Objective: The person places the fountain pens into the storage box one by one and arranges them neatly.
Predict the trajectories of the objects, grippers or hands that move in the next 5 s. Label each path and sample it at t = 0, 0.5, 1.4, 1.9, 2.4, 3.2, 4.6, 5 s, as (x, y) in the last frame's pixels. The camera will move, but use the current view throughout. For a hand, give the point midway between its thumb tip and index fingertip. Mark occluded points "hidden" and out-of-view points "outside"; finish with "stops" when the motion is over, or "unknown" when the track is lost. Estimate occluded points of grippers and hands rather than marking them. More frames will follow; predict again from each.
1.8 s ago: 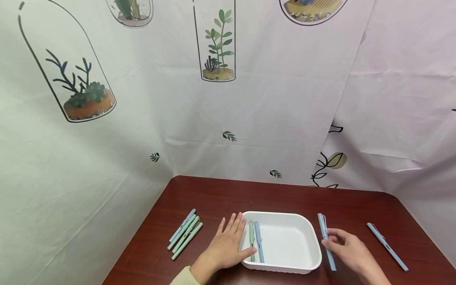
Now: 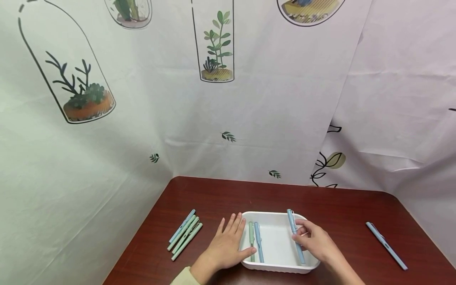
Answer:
light blue fountain pen: (296, 236) (289, 236) (278, 238) (273, 239) (269, 240) (267, 242) stops
right hand: (293, 233) (285, 234) (274, 237) (270, 241) (266, 243) (265, 245) (273, 236) (282, 233)

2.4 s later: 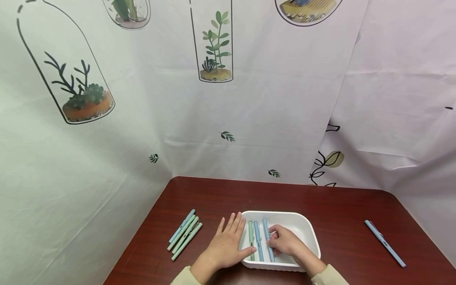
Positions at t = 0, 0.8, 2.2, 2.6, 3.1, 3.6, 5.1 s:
right hand: (266, 242) (265, 244) (272, 235) (281, 231) (294, 231) (308, 228) (350, 222)

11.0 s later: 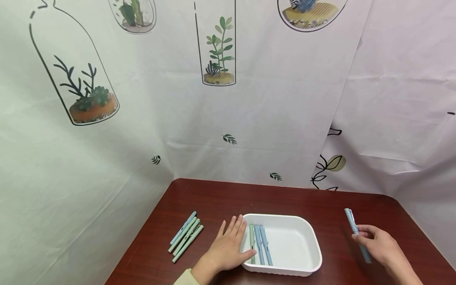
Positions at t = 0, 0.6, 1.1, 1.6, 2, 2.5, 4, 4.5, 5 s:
light blue fountain pen: (358, 235) (344, 237) (331, 237) (322, 236) (316, 236) (309, 237) (286, 240) (282, 242) (278, 242)
right hand: (356, 234) (341, 236) (328, 236) (319, 235) (313, 236) (306, 237) (282, 242) (277, 244) (275, 246)

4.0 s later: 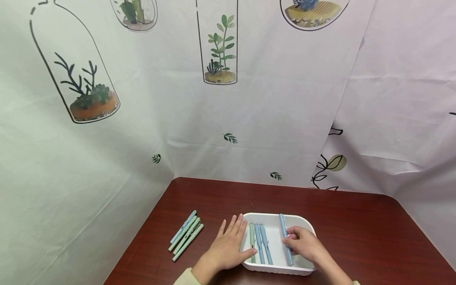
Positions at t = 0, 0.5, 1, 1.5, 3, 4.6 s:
light blue fountain pen: (286, 240) (282, 241) (279, 242) (276, 242) stops
right hand: (283, 241) (278, 244) (275, 245) (274, 247) (273, 251) (302, 235)

